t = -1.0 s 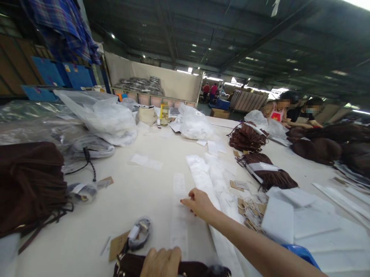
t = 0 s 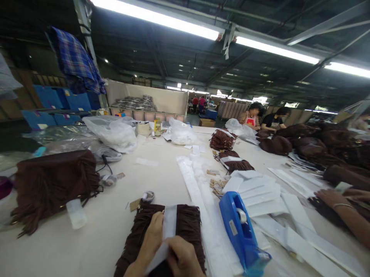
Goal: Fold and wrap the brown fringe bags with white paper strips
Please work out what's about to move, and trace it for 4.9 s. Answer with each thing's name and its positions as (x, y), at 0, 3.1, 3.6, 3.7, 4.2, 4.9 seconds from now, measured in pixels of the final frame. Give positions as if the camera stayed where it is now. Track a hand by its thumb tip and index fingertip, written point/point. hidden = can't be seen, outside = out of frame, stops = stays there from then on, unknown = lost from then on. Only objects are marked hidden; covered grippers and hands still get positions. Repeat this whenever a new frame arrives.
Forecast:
brown fringe bag: (165, 240) (165, 253) (163, 254) (163, 252) (162, 257) (163, 258)
translucent white paper strip: (169, 229) (166, 223) (168, 233) (168, 233) (172, 240) (172, 243)
left hand: (163, 224)/(169, 218) outside/(176, 276) outside/(173, 275) outside outside outside

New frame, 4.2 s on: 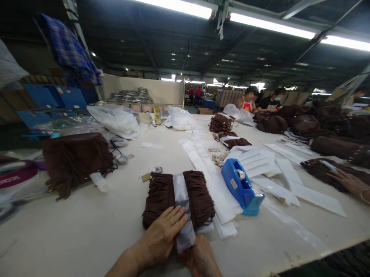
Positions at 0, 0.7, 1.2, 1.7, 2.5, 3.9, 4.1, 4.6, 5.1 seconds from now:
translucent white paper strip: (182, 205) (182, 206) (183, 205) (181, 204) (180, 206) (181, 206) (179, 200) stops
left hand: (168, 234)/(189, 217) (177, 233)/(189, 220) (177, 231)/(189, 217) (170, 236)/(189, 220) (188, 232)/(192, 227) (181, 247)/(193, 228) (179, 230)/(175, 208) (177, 227)/(185, 214) (175, 230)/(184, 213)
right hand: (182, 234)/(181, 237) (210, 236)/(196, 225) (196, 237)/(187, 236) (195, 246)/(186, 245) (214, 264)/(202, 255) (195, 236)/(187, 242) (183, 208)/(183, 214) (182, 207)/(184, 211) (182, 203)/(184, 207)

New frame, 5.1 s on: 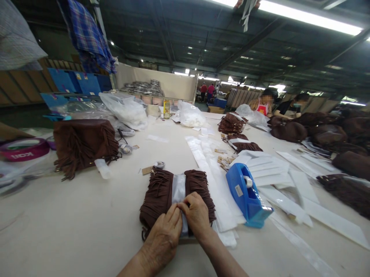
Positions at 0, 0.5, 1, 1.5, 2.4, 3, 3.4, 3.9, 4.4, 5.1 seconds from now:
translucent white paper strip: (179, 197) (177, 199) hidden hidden (172, 197) (176, 204) (175, 200) (175, 202) (179, 209) (179, 202)
right hand: (180, 202)/(182, 207) (264, 194)/(264, 197) (263, 196)/(260, 203) (267, 229)/(266, 237) (179, 202)/(181, 205) (177, 199)/(178, 197) (181, 186)/(180, 183) (188, 216)/(178, 218) (191, 227)/(186, 213) (184, 196)/(187, 184)

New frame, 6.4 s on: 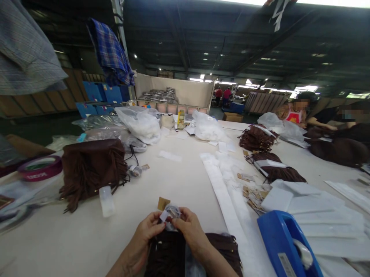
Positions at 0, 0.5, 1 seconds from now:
coiled strap wrapped in plastic: (172, 216) (172, 210) (166, 206)
brown cardboard hang tag: (163, 205) (136, 214) (140, 225)
left hand: (165, 221)/(166, 212) (154, 222)/(157, 211) (146, 232)/(146, 245)
right hand: (171, 220)/(170, 212) (178, 209)/(175, 205) (173, 204)/(173, 197)

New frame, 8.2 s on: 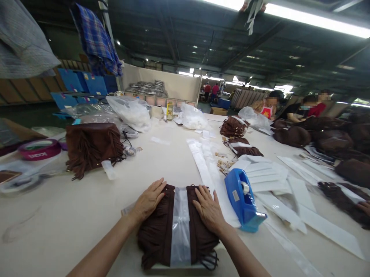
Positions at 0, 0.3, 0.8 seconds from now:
left hand: (161, 192)/(164, 183) (162, 238)/(168, 214) (170, 210)/(173, 194)
right hand: (195, 202)/(195, 190) (200, 242)/(193, 225) (205, 221)/(196, 207)

